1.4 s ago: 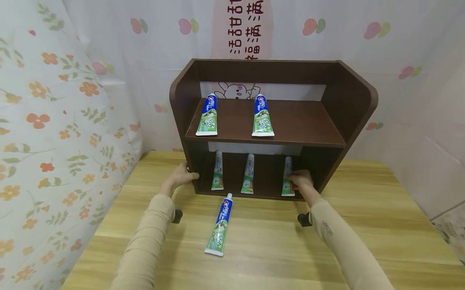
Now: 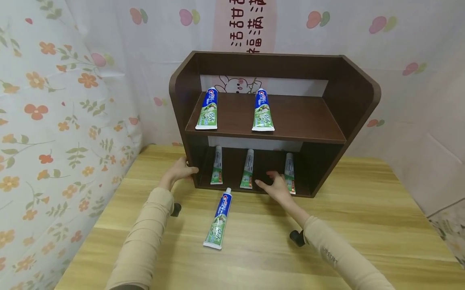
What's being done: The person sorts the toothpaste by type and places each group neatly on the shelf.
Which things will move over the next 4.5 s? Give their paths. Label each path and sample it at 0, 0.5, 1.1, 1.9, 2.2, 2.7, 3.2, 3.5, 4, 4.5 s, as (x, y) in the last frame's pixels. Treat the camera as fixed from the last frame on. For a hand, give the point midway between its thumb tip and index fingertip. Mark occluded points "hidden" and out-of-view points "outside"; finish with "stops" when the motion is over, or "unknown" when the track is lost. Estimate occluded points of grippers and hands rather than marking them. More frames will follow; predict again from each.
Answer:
blue and green Crest toothpaste tube: (219, 219) (219, 219) (220, 219) (217, 219) (219, 222) (237, 208) (255, 202) (267, 199) (286, 188) (298, 162)
right hand: (265, 177) (243, 193) (228, 205) (218, 216) (219, 217) (239, 200) (257, 193) (269, 188) (288, 176) (301, 150)

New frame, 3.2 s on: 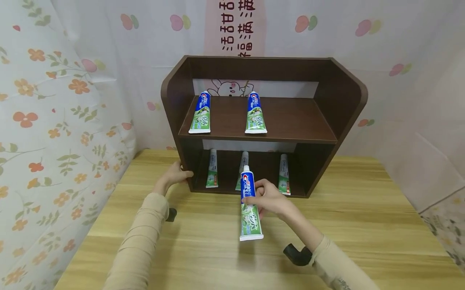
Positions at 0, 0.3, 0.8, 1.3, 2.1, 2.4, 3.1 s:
blue and green Crest toothpaste tube: (249, 204) (261, 200) (279, 189) (290, 163) (303, 113) stops
right hand: (251, 195) (263, 189) (281, 177) (293, 151) (307, 104) (307, 104) (307, 112)

